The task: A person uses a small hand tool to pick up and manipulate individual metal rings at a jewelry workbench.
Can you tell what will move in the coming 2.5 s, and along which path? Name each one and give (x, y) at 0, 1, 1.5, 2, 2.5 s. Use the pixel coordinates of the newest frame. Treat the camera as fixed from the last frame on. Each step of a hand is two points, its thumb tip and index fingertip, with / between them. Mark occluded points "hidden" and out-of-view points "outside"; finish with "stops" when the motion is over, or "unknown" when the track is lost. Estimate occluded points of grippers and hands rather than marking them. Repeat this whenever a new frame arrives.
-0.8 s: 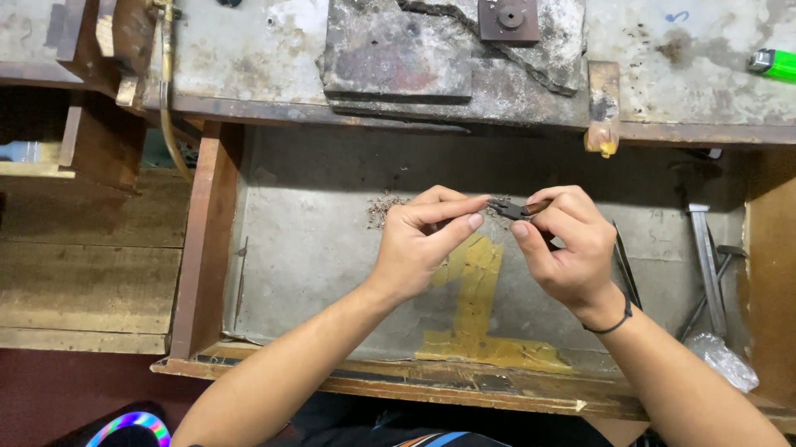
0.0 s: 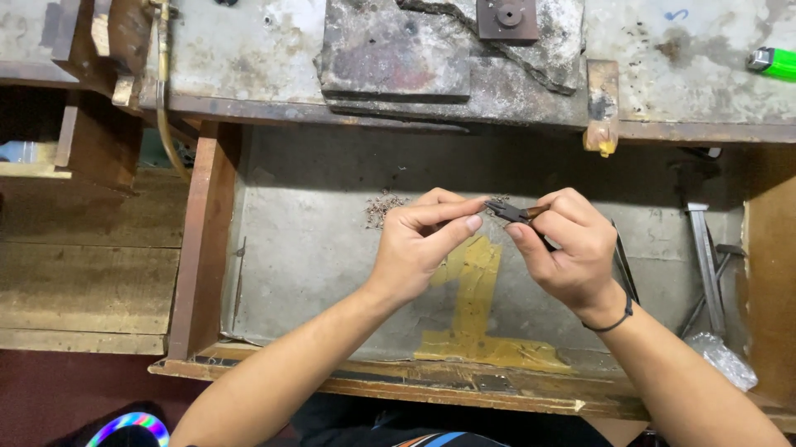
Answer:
small pliers with brown handles: (522, 216) (514, 200) (522, 197) (505, 215) (504, 217)
tiny metal ring piece: (486, 204) (496, 212) (487, 223) (487, 221) (486, 217)
left hand: (482, 222)/(482, 195) (483, 237)/(494, 197) (484, 228)/(489, 215) (485, 224)/(486, 213) (482, 214)/(485, 201)
right hand: (515, 217)/(528, 238) (496, 226)/(500, 223) (504, 214)/(505, 227) (486, 233)/(492, 240) (502, 227)/(496, 247)

